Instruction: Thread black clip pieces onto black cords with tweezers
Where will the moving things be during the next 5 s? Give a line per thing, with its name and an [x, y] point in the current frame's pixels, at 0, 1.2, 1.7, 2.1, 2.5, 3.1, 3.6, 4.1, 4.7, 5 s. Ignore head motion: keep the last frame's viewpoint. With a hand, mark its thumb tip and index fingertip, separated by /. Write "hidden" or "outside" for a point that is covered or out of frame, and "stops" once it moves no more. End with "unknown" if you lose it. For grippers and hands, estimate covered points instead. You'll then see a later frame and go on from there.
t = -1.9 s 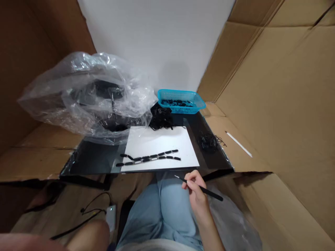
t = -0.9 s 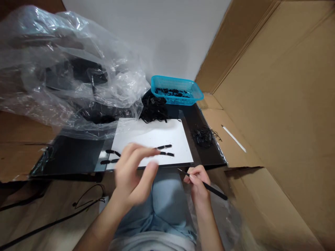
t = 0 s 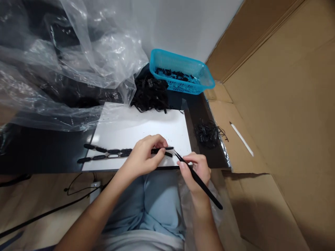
black tweezers: [198, 179] [190, 180] [194, 181] [189, 183] [190, 181] [201, 167] [198, 158] [193, 160] [202, 170] [200, 177]
left hand: [164, 149]/[167, 149] [165, 151]/[165, 154] [164, 151]/[164, 154] [165, 151]/[164, 153] [162, 153]/[163, 154] [164, 156]/[164, 158] [164, 155]/[164, 158] [165, 156]/[164, 157] [164, 153]/[163, 155] [164, 152]/[164, 152]
right hand: [181, 162]/[182, 160] [179, 163]/[181, 162] [185, 162]/[188, 163] [176, 167]/[179, 164] [176, 165]/[179, 163] [181, 162]/[181, 161] [183, 157]/[186, 155] [190, 156]/[195, 158] [184, 160]/[183, 160] [181, 161]/[181, 162]

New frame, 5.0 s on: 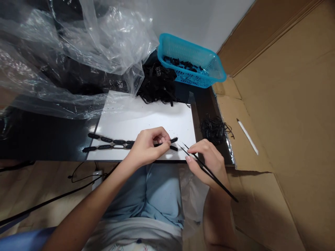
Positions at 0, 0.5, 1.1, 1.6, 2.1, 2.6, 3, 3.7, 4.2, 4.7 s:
black tweezers: [208, 172] [200, 170] [197, 171] [208, 167] [196, 153] [200, 156] [176, 163] [191, 91] [179, 43] [196, 98]
double black cord with clips: [129, 144] [129, 145] [129, 145] [129, 144] [127, 147] [132, 146] [128, 149] [146, 97] hidden hidden
left hand: [170, 144]/[169, 145] [169, 143]/[168, 144] [169, 143]/[169, 145] [169, 143]/[169, 145] [167, 145]/[167, 133] [80, 156]/[85, 151] [83, 154]/[89, 150] outside outside [57, 84]/[72, 89]
right hand: [188, 155]/[188, 156] [184, 153]/[184, 156] [185, 155]/[182, 155] [191, 153]/[189, 148] [180, 139]/[180, 139] [188, 141]/[187, 139] [162, 148]/[160, 148] [163, 72]/[158, 74] [162, 37]/[170, 37] [182, 87]/[181, 94]

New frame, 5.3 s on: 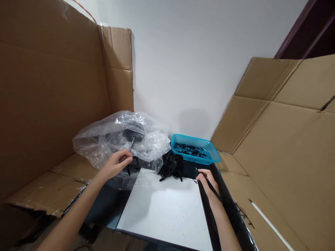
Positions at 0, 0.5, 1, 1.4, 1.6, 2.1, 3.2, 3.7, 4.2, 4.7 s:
black tweezers: [210, 185] [184, 192] [204, 194] [192, 233] [195, 239] [181, 244] [181, 236] [179, 237] [195, 237] outside
single black cord with clips: [128, 167] [163, 197] [180, 186] [170, 210] [169, 208] [165, 208] [166, 209] [165, 215] [168, 214] [170, 221]
left hand: [132, 157]/[131, 160] [161, 171]/[158, 176] [163, 174]/[163, 178] [155, 207]/[156, 207] [154, 215]/[154, 212] [155, 217]/[157, 215] [156, 225]/[155, 220] [159, 223]/[156, 220] [161, 221]/[158, 218] [153, 216]/[153, 212]
right hand: [200, 173]/[198, 171] [172, 183]/[172, 179] [189, 188]/[190, 186] [181, 215]/[179, 214] [179, 221]/[177, 221] [167, 228]/[163, 227] [168, 230]/[165, 228] [171, 230]/[173, 233] [187, 224]/[187, 223] [203, 229]/[205, 231]

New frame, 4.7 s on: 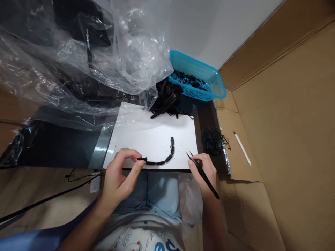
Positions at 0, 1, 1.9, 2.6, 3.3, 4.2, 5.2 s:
black tweezers: [203, 174] [180, 193] [181, 190] [177, 166] [193, 207] [182, 177] [193, 158]
single black cord with clips: [163, 162] [158, 165] [159, 166] [151, 177] [158, 166] [158, 165] [156, 159]
left hand: [140, 160]/[140, 158] [143, 170]/[142, 168] [146, 170]/[145, 170] [153, 180]/[150, 179] [149, 177]/[150, 172] [154, 176]/[154, 176] [149, 154]/[150, 147]
right hand: [192, 160]/[193, 161] [160, 179]/[159, 183] [160, 178]/[160, 182] [169, 167]/[171, 167] [168, 193]/[169, 193] [175, 175]/[180, 175] [197, 151]/[190, 151]

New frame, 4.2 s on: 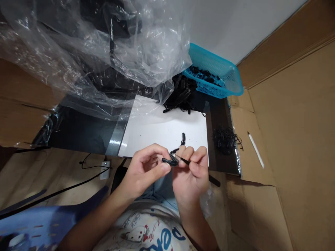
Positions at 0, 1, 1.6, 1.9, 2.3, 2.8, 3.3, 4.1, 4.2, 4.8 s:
black tweezers: [196, 167] [207, 151] [239, 164] [253, 164] [252, 162] [229, 172] [201, 160] [182, 151] [180, 153] [183, 155]
single black cord with clips: [172, 154] [168, 149] [168, 149] [168, 149] [168, 149] [168, 149] [168, 151] [159, 143] [158, 144] [165, 143]
left hand: [169, 164]/[168, 163] [162, 144]/[163, 138] [231, 157]/[221, 160] [224, 145]/[222, 148] [216, 144]/[210, 138] [201, 167]/[195, 167] [158, 143]/[166, 139] [164, 153]/[157, 150] [165, 154]/[156, 155] [166, 149]/[164, 155]
right hand: [189, 165]/[194, 166] [212, 143]/[204, 144] [247, 155]/[236, 151] [267, 153]/[249, 149] [263, 152]/[246, 149] [207, 166]/[204, 165] [185, 152]/[185, 148] [167, 142]/[169, 139] [164, 143]/[167, 138] [168, 142]/[169, 140]

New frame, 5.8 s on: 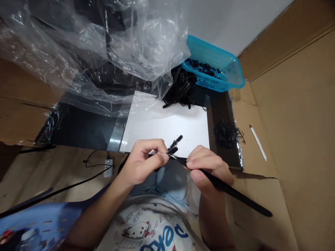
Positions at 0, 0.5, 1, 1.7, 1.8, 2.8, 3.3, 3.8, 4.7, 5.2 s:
black tweezers: [219, 184] [211, 172] [216, 182] [216, 184] [217, 185] [204, 159] [217, 189] [210, 187] [201, 158] [216, 189]
single black cord with clips: [173, 149] [175, 155] [174, 149] [177, 151] [177, 152] [169, 145] [172, 142] [171, 146] [175, 150] [174, 147]
left hand: [167, 155]/[162, 167] [170, 159]/[165, 168] [171, 153]/[166, 166] [176, 157]/[168, 170] [177, 157]/[170, 170] [169, 133]/[172, 137] [173, 143]/[169, 143] [173, 149]/[170, 148] [177, 151]/[174, 153] [174, 151]/[170, 151]
right hand: [190, 168]/[188, 168] [198, 158]/[199, 163] [202, 174]/[199, 170] [201, 170]/[204, 170] [201, 170]/[204, 171] [196, 148]/[196, 149] [194, 170]/[200, 170] [188, 170]/[192, 171] [201, 156]/[205, 158] [200, 176]/[206, 176]

